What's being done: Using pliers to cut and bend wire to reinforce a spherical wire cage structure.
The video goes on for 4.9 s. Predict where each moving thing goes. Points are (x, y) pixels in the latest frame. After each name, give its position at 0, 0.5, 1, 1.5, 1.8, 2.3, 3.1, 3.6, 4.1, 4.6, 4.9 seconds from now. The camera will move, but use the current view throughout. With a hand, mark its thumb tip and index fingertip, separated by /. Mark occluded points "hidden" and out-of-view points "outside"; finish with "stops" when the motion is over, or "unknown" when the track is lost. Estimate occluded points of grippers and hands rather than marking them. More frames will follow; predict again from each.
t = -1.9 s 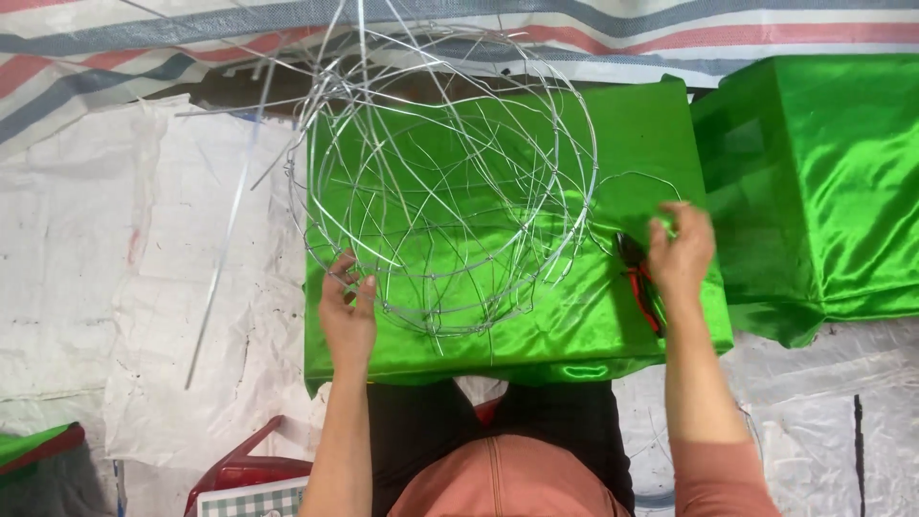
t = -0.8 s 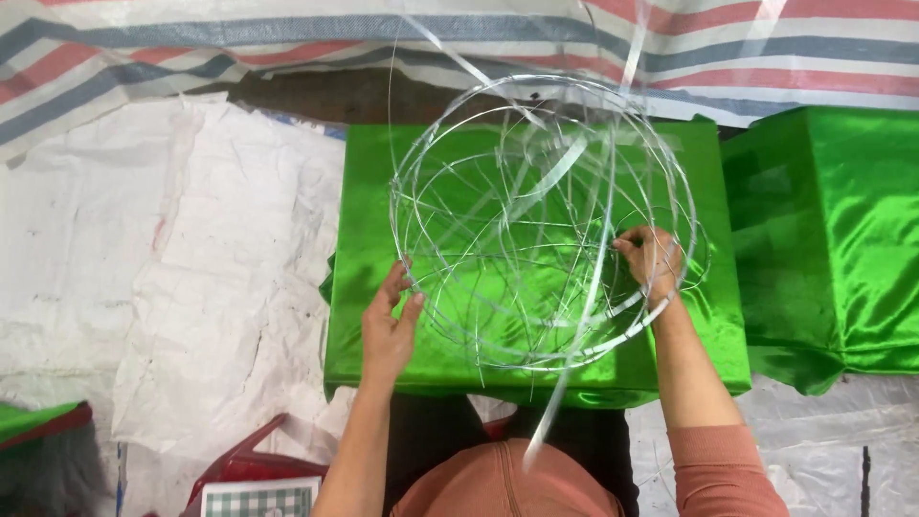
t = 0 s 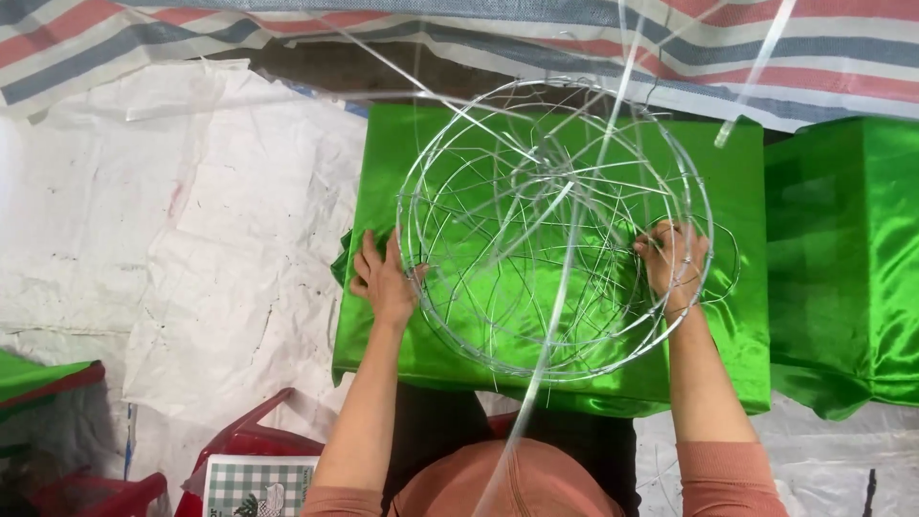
spherical silver wire cage: (553, 234) (555, 229) (557, 226) (541, 234) (535, 237) (532, 244) (543, 246) (554, 242) (563, 239) stops
left hand: (423, 269)/(398, 230) (426, 269)/(404, 235) (424, 268)/(421, 241) (429, 276)/(424, 244) (429, 272)/(419, 246) (428, 278)/(419, 246) (431, 278)/(427, 245) stops
right hand: (643, 245)/(648, 241) (637, 242)/(643, 239) (643, 239)/(647, 211) (669, 200)/(668, 187) (630, 182)/(630, 184) (616, 186)/(617, 192) (616, 194)/(616, 193) (614, 190)/(617, 191) (610, 189)/(615, 190) (615, 187)/(614, 193) (636, 184)/(638, 186)

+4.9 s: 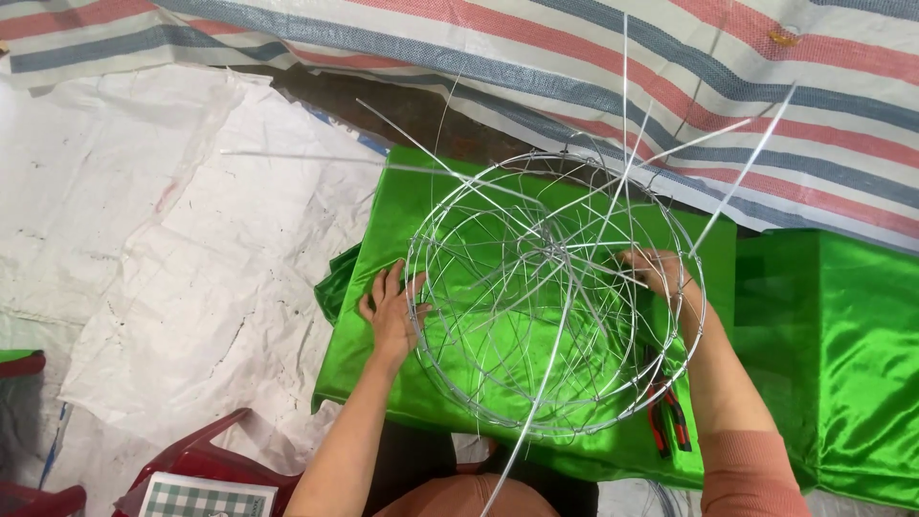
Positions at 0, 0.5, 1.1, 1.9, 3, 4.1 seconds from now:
right hand: (623, 254)/(624, 256) (642, 302)/(639, 290) (617, 297)/(622, 287) (613, 297)/(618, 291) (671, 305)/(681, 288) (621, 308)/(629, 292)

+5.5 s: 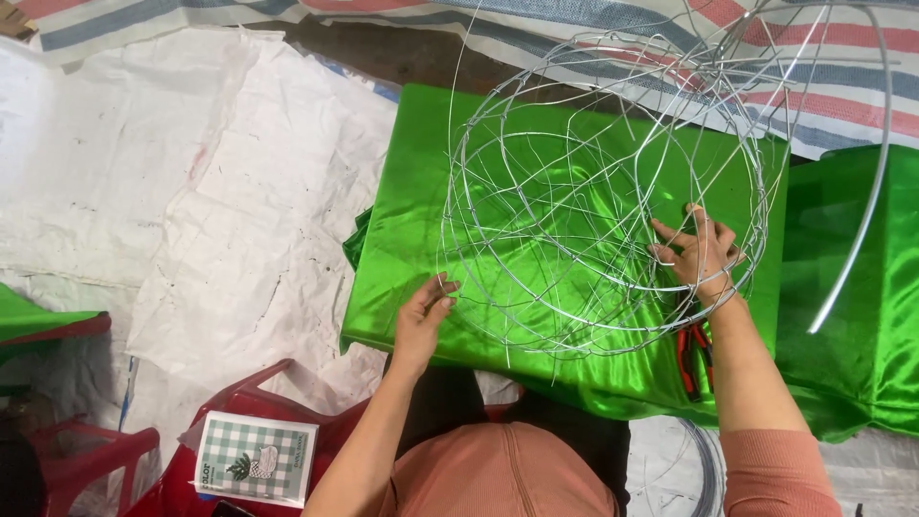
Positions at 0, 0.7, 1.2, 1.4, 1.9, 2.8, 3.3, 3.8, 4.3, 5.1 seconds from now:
spherical silver wire cage: (600, 198) (587, 209) (586, 206) (585, 208) (575, 206) (582, 208) (592, 207) (615, 200) (602, 205) (601, 209)
left hand: (448, 301)/(445, 275) (458, 272)/(442, 228) (460, 270)/(447, 227) (461, 269)/(447, 226) (460, 270)/(446, 227) (456, 271)/(444, 230) (455, 268)/(442, 231) (448, 263)/(434, 229) (456, 243)/(446, 204) (523, 255)/(510, 205)

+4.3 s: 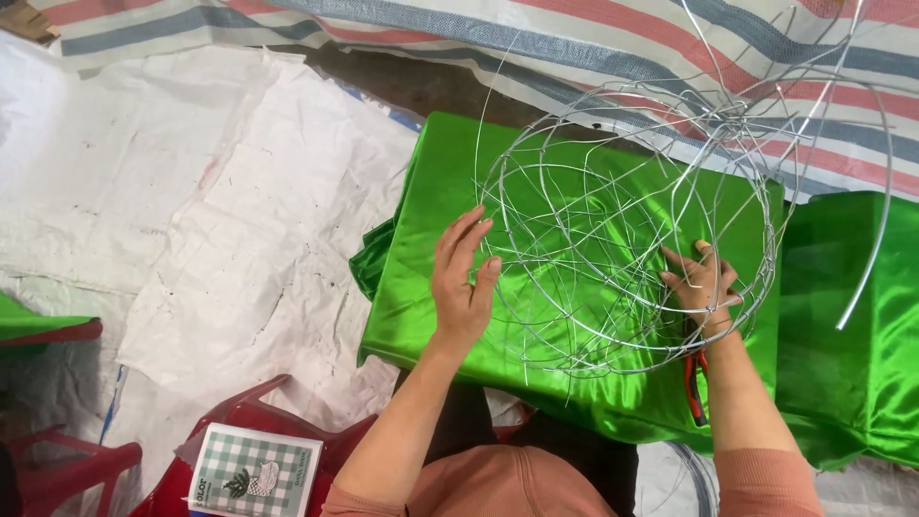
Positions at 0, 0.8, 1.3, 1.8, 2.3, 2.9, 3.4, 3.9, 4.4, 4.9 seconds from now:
spherical silver wire cage: (627, 230) (625, 234) (608, 230) (627, 227) (615, 228) (596, 224) (591, 223) (578, 209) (589, 221) (582, 217)
left hand: (499, 256)/(490, 220) (555, 273)/(548, 225) (529, 276)/(515, 222) (520, 312)/(463, 252) (490, 293)/(448, 251) (479, 272)/(446, 229) (537, 317)/(518, 288) (624, 333)/(620, 308) (684, 349)/(727, 309) (665, 326)/(674, 298)
right hand: (663, 272)/(664, 248) (660, 276)/(662, 250) (674, 274)/(685, 258) (769, 279)/(779, 258) (736, 266)/(775, 202) (792, 296)/(776, 269) (721, 290)/(692, 284) (668, 305)/(666, 306) (655, 315)/(638, 312) (651, 314)/(643, 318)

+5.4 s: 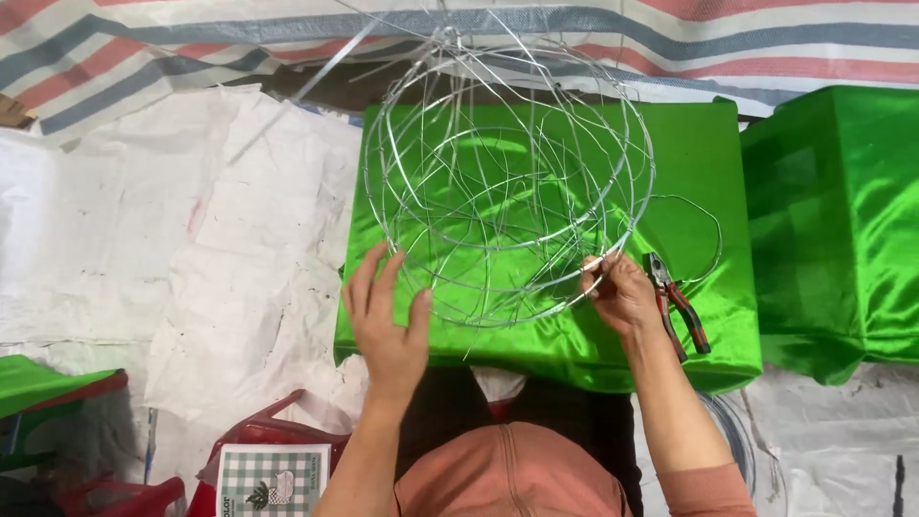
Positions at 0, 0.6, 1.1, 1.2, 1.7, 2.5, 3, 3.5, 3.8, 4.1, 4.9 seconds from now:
spherical silver wire cage: (507, 180) (500, 190) (494, 189) (494, 189) (501, 189) (514, 195) (520, 194) (530, 191) stops
left hand: (434, 290)/(412, 257) (431, 347)/(413, 317) (409, 319)/(392, 291) (404, 308)/(389, 282) (389, 262)/(357, 227) (405, 239)/(352, 201) stops
right hand: (620, 258)/(609, 267) (620, 261)/(607, 259) (620, 260)/(621, 251) (623, 250)/(625, 242) (622, 217)/(640, 190) (591, 223)/(629, 173) (589, 225)/(622, 179) (594, 222)/(624, 175) stops

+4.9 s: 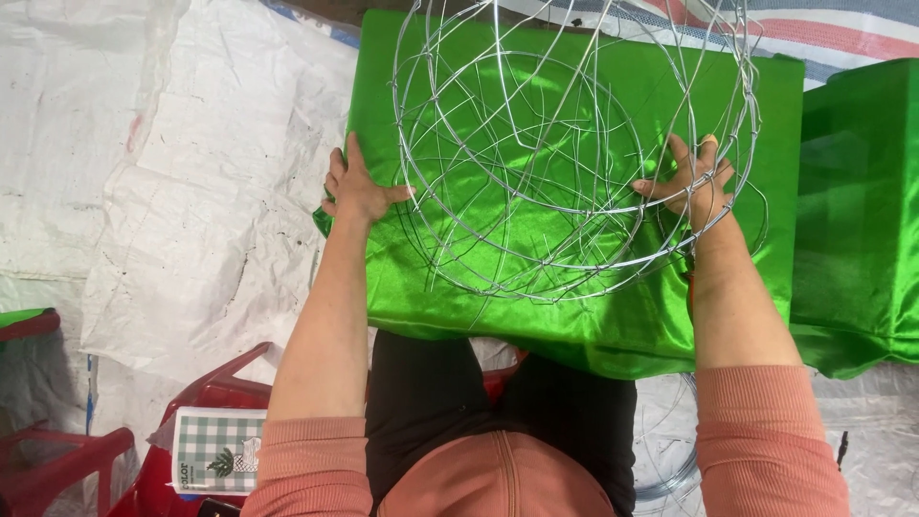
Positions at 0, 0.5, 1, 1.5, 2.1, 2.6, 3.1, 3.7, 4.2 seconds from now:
spherical silver wire cage: (572, 144) (564, 147) (578, 141) (580, 133) (598, 131) (598, 135) (565, 147) (564, 143) (571, 135)
left hand: (410, 196)/(348, 135) (410, 197)/(350, 135) (520, 354)/(497, 335) (770, 492)/(761, 490) (528, 381)/(539, 372) (404, 166)/(331, 124) (406, 188)/(338, 133) stops

